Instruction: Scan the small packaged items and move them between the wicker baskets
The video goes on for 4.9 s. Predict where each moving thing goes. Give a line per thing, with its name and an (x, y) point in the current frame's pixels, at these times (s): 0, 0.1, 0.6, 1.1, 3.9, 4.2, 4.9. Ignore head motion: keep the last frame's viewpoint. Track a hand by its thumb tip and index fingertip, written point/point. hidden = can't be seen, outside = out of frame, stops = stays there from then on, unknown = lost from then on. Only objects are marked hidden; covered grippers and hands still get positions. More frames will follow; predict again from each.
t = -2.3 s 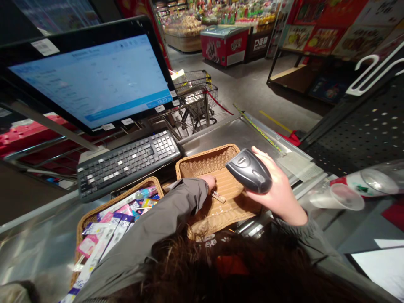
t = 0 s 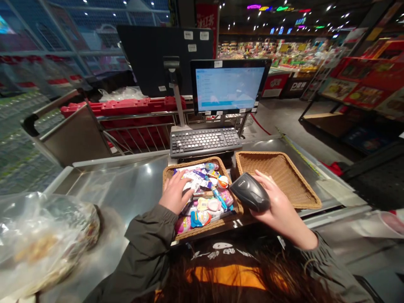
black handheld barcode scanner: (251, 193) (252, 194) (254, 203) (167, 235) (84, 242) (127, 226) (217, 191)
wicker basket, mostly empty: (279, 177) (279, 177) (279, 177) (279, 177) (205, 193) (206, 187) (206, 187)
left hand: (192, 190)/(192, 183) (185, 192)/(185, 182) (212, 228)/(215, 208) (199, 234)/(190, 239) (126, 259)/(136, 261) unknown
right hand: (251, 206)/(245, 188) (252, 207)/(247, 188) (243, 220)/(247, 184) (249, 221)/(241, 218) (199, 222)/(193, 220) (197, 216)/(190, 225) (292, 180)/(294, 184)

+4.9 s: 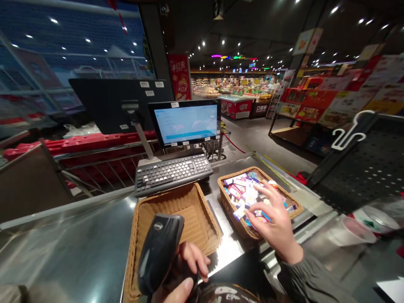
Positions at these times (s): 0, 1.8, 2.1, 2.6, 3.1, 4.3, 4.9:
black handheld barcode scanner: (160, 251) (303, 202) (298, 195) (294, 194) (273, 197) (227, 200) (209, 207)
white and blue stick packet: hidden hidden hidden (247, 189) (231, 170) (196, 169) (177, 196)
left hand: (189, 283)/(194, 273) (254, 199)/(248, 191) (249, 197)/(247, 192) (247, 195)/(241, 194) (220, 177)/(219, 174) (182, 178)/(180, 175) (165, 205)/(164, 202)
right hand: (249, 212)/(251, 217) (287, 207)/(302, 187) (285, 200)/(300, 180) (284, 201)/(297, 180) (268, 207)/(272, 181) (227, 212)/(222, 190) (210, 220)/(206, 200)

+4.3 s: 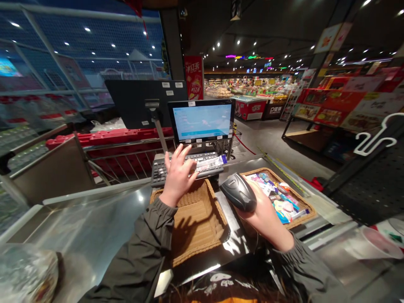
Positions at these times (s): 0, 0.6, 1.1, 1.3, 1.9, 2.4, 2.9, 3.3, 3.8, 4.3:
black handheld barcode scanner: (239, 193) (221, 198) (214, 205) (211, 208) (216, 209) (276, 199) (295, 193) (294, 187) (282, 185) (241, 194)
white and blue stick packet: (210, 163) (189, 188) (186, 213) (186, 226) (189, 241) hidden hidden hidden (190, 241) (190, 241)
white and blue stick packet: hidden hidden hidden hidden hidden hidden hidden (257, 181) (232, 170) (203, 167)
left hand: (197, 170)/(195, 168) (179, 194)/(178, 192) (177, 218)/(176, 214) (179, 231)/(179, 225) (182, 250)/(185, 236) (210, 231)/(211, 215) (258, 209)/(252, 201) (247, 194)/(248, 194) (219, 175)/(218, 175) (190, 176)/(188, 174)
right hand: (238, 204)/(235, 183) (222, 211)/(218, 191) (215, 218)/(211, 198) (211, 222)/(208, 202) (216, 223)/(214, 201) (267, 211)/(271, 191) (285, 201)/(291, 180) (284, 195)/(291, 177) (273, 194)/(281, 173) (236, 207)/(235, 184)

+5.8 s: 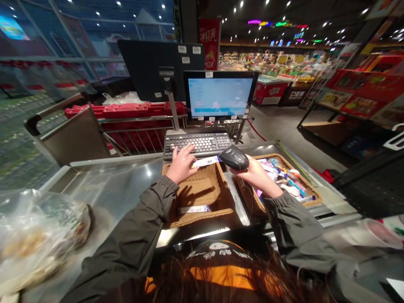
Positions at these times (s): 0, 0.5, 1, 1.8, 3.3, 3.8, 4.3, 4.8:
black handheld barcode scanner: (234, 158) (234, 163) (237, 162) (322, 155) (293, 150) (246, 149) (236, 152) (236, 154)
white and blue stick packet: (205, 162) (201, 191) (205, 206) (206, 213) (196, 219) stops
bright pink flat packet: hidden hidden hidden hidden (241, 146) (209, 140) (197, 139) (197, 149)
left hand: (196, 167)/(195, 166) (197, 194)/(197, 192) (208, 213)/(202, 214) (217, 225)/(213, 225) (228, 156)/(229, 143) (199, 151)/(198, 136) (189, 152)/(187, 136) (190, 161)/(188, 147)
right hand: (231, 171)/(231, 160) (232, 175)/(232, 167) (234, 174)/(234, 166) (299, 168)/(303, 159) (284, 160)/(285, 152) (241, 160)/(241, 145) (231, 164)/(230, 150) (231, 166)/(232, 153)

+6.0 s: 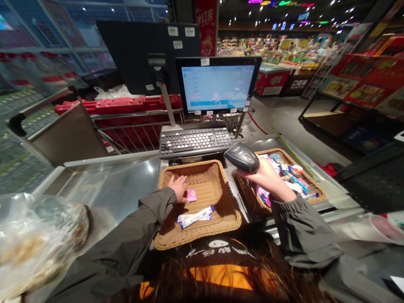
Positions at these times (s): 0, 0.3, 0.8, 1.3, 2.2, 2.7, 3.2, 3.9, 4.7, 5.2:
black handheld barcode scanner: (242, 158) (281, 151) (323, 149) (323, 147) (263, 145) (233, 150) (225, 156) (227, 163) (229, 167) (250, 160)
pale pink slim packet: hidden hidden hidden (279, 161) (233, 133) (203, 137) (194, 143) (194, 154) (199, 188) (196, 205)
left hand: (186, 203)/(187, 188) (207, 188)/(208, 174) (259, 177)/(255, 166) (267, 178)/(264, 171) (217, 142)/(216, 137) (196, 145)/(194, 140) (190, 149)/(189, 144) (192, 158)/(190, 155) (196, 190)/(196, 185) (193, 211)/(194, 202)
right hand: (237, 171)/(237, 161) (269, 164)/(270, 157) (306, 162)/(308, 152) (309, 157)/(310, 151) (258, 158)/(257, 145) (229, 162)/(227, 146) (226, 168)/(223, 150) (227, 175)/(222, 156) (230, 180)/(227, 168) (247, 172)/(246, 159)

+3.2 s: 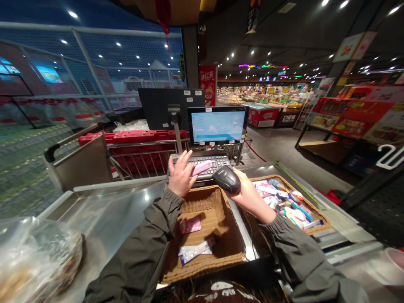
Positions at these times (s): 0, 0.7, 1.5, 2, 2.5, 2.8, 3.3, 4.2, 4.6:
black handheld barcode scanner: (227, 179) (228, 186) (231, 190) (248, 183) (300, 174) (311, 174) (312, 172) (269, 163) (247, 172)
pale pink slim packet: (201, 167) (201, 177) (203, 211) (200, 231) hidden hidden hidden (196, 238) (196, 238)
white and blue stick packet: hidden hidden hidden hidden hidden (271, 188) (278, 191) (235, 153) (221, 153)
left hand: (196, 174)/(196, 169) (197, 182)/(196, 179) (199, 215)/(200, 210) (196, 241)/(198, 231) (249, 204)/(249, 194) (262, 192)/(262, 183) (270, 191)/(268, 189) (223, 159)/(222, 159) (208, 160)/(208, 159)
right hand: (227, 190)/(224, 174) (229, 197)/(224, 180) (231, 202)/(228, 190) (246, 194)/(245, 183) (289, 185)/(291, 180) (301, 184)/(302, 177) (303, 182)/(304, 177) (263, 172)/(264, 161) (243, 181)/(243, 166)

